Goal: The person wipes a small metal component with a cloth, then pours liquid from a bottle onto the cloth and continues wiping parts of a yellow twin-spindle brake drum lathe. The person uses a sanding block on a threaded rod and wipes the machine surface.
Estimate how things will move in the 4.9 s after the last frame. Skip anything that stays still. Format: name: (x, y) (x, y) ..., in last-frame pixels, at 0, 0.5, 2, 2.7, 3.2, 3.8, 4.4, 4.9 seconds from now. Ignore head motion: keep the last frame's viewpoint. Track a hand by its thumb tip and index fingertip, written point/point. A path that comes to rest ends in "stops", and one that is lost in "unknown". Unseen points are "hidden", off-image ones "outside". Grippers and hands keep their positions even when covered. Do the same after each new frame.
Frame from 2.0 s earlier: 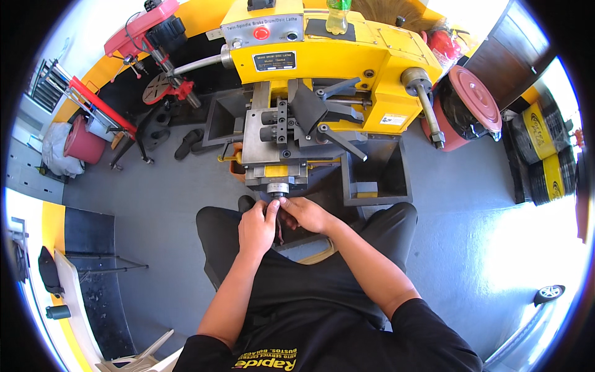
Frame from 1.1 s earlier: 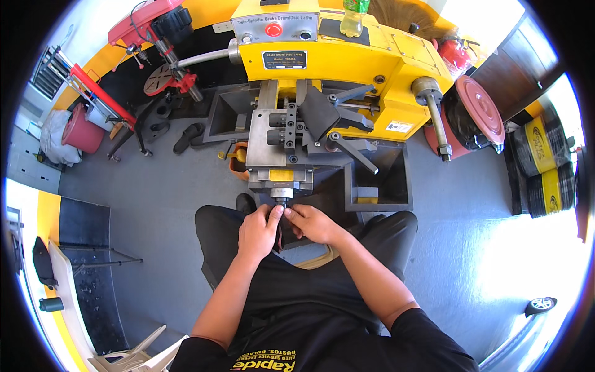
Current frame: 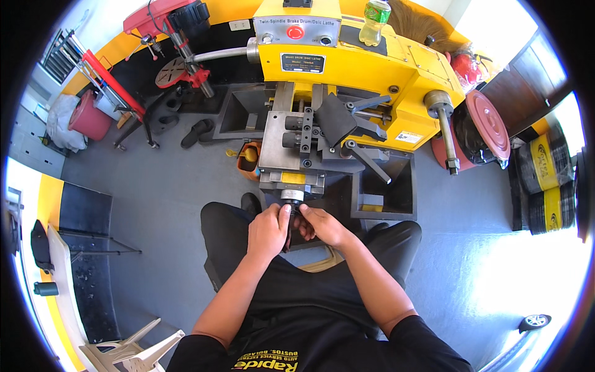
pink, black and grey rag: (288, 238) (296, 248) (287, 237) (295, 254) (286, 245) (300, 260) (297, 253) (294, 246)
left hand: (287, 205)/(280, 217) (276, 205)/(293, 216) (279, 204)/(282, 218) (278, 206)/(291, 217) (290, 210)/(278, 221) (283, 211)/(297, 217) (290, 210)/(278, 219) (276, 208)/(288, 220)
right hand: (302, 205)/(298, 227) (281, 210)/(302, 223) (292, 208)/(296, 224) (280, 215)/(298, 218) (293, 208)/(298, 225) (288, 219)/(296, 219) (295, 210)/(297, 225) (285, 210)/(301, 225)

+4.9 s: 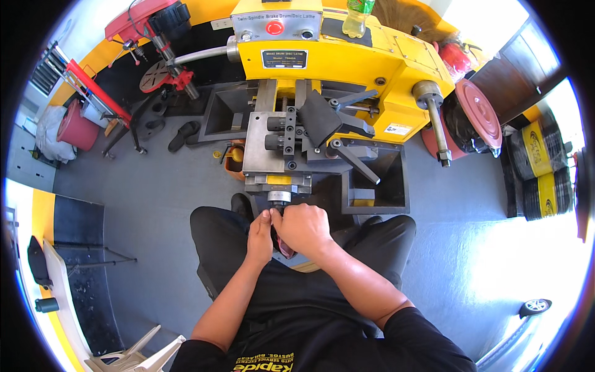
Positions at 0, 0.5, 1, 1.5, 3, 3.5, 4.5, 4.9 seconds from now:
pink, black and grey rag: (284, 247) (285, 254) (226, 243) (283, 254) (288, 250) (276, 243) (278, 242) (289, 253)
left hand: (264, 210)/(277, 221) (265, 210)/(278, 218) (278, 210)/(265, 217) (264, 212)/(276, 221) (268, 208)/(279, 217) (274, 207)/(270, 217) (267, 203)/(280, 218) (269, 208)/(283, 216)

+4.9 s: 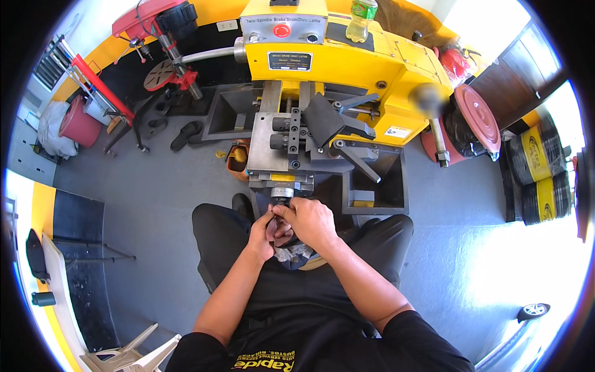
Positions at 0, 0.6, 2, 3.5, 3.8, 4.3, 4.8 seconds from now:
pink, black and grey rag: (290, 250) (280, 236) (272, 237) hidden hidden hidden hidden
black feed knob with silver dial: (282, 197) (281, 196) (281, 197) (281, 203) (292, 232) (290, 236) (300, 219)
left hand: (272, 205)/(285, 213) (272, 199)/(278, 217) (273, 203)/(272, 212) (230, 276)/(235, 277) (226, 265)/(230, 271) (203, 226)/(206, 235) (200, 187)/(201, 194)
right hand: (274, 208)/(295, 217) (284, 202)/(289, 223) (282, 204)/(285, 223) (274, 214)/(298, 226) (281, 233)/(305, 245) (278, 232)/(299, 256) (285, 222)/(300, 244)

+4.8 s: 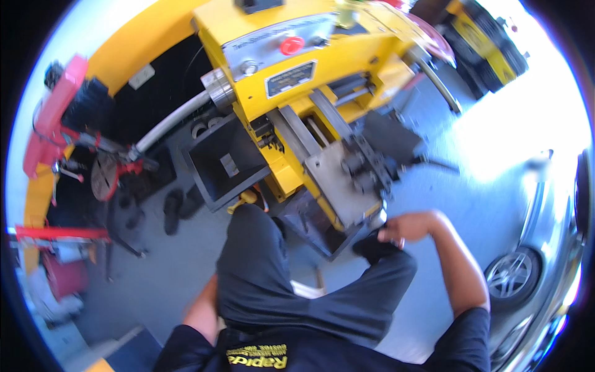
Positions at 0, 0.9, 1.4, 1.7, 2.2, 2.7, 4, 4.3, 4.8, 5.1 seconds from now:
pink, black and grey rag: hidden (306, 201) (276, 180) (248, 182) (258, 159) (250, 189) (212, 174) (241, 203) (240, 172) (235, 160)
black feed knob with silver dial: (379, 221) (371, 232) (370, 214) (375, 215) (380, 234) (380, 223) (384, 225) (381, 227) (375, 222) (377, 221)
left hand: (239, 253)/(242, 257) (334, 165)/(331, 173) (309, 131)/(305, 140) (255, 120)/(269, 127) (272, 124)/(282, 127) (266, 142)/(277, 147) (233, 130)/(243, 135) (246, 174)/(250, 175) (235, 155)/(250, 129) (230, 154)/(249, 120)
right hand: (375, 234)/(389, 239) (368, 243)/(384, 244) (366, 228)/(377, 230) (384, 214)/(365, 234) (390, 232)/(376, 251) (388, 221)/(373, 240) (395, 223)/(377, 236) (391, 225)/(373, 239) (369, 227)/(371, 221) (370, 230)/(383, 221)

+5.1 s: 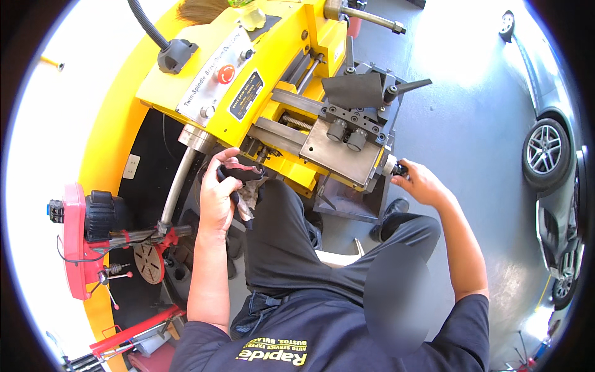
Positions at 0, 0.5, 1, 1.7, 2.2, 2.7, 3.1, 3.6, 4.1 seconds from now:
pink, black and grey rag: (244, 187) (256, 176) (259, 180) (308, 203) (322, 162) (340, 145) (341, 145) (341, 158) (338, 192)
black feed knob with silver dial: (394, 167) (407, 170) (412, 171) (399, 172) (389, 172) (386, 173) (385, 170) (387, 178) (384, 160)
left hand: (237, 184)/(236, 150) (251, 169)/(248, 159) (260, 175)/(256, 170) (303, 188)/(312, 188) (389, 162)/(382, 157) (402, 159)/(388, 151) (395, 154)/(388, 148) (397, 156)/(393, 148) (398, 171)/(393, 166)
right hand: (392, 179)/(401, 165) (410, 171)/(401, 181) (416, 166)/(407, 175) (396, 180)/(404, 161) (393, 155)/(385, 178) (392, 156)/(375, 173) (392, 155)/(375, 167) (389, 162)/(377, 159) (388, 179)/(389, 161)

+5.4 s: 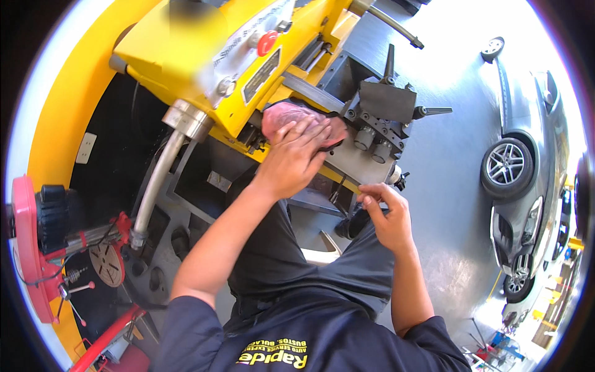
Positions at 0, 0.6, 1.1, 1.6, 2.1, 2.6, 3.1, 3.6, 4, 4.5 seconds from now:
pink, black and grey rag: (296, 125) (290, 122) (262, 160) (258, 183) (258, 189) stops
plastic bottle with green label: outside outside outside outside outside (335, 145) (322, 145) (342, 158) (305, 136) (341, 149)
left hand: (320, 156)/(328, 129) (297, 153)/(315, 128) (236, 151)/(250, 143) (247, 172)/(253, 159) (256, 182)/(260, 170) (243, 176)/(243, 164) (243, 182)/(246, 165) (241, 180)/(245, 162) (241, 185)/(243, 167) (243, 185)/(242, 164)
right hand: (368, 196)/(364, 188) (368, 205)/(362, 197) (346, 46)/(347, 54) outside outside (335, 172)/(342, 144) (328, 166)/(342, 149) (347, 175)/(364, 164) (316, 154)/(335, 137) (348, 163)/(368, 149)

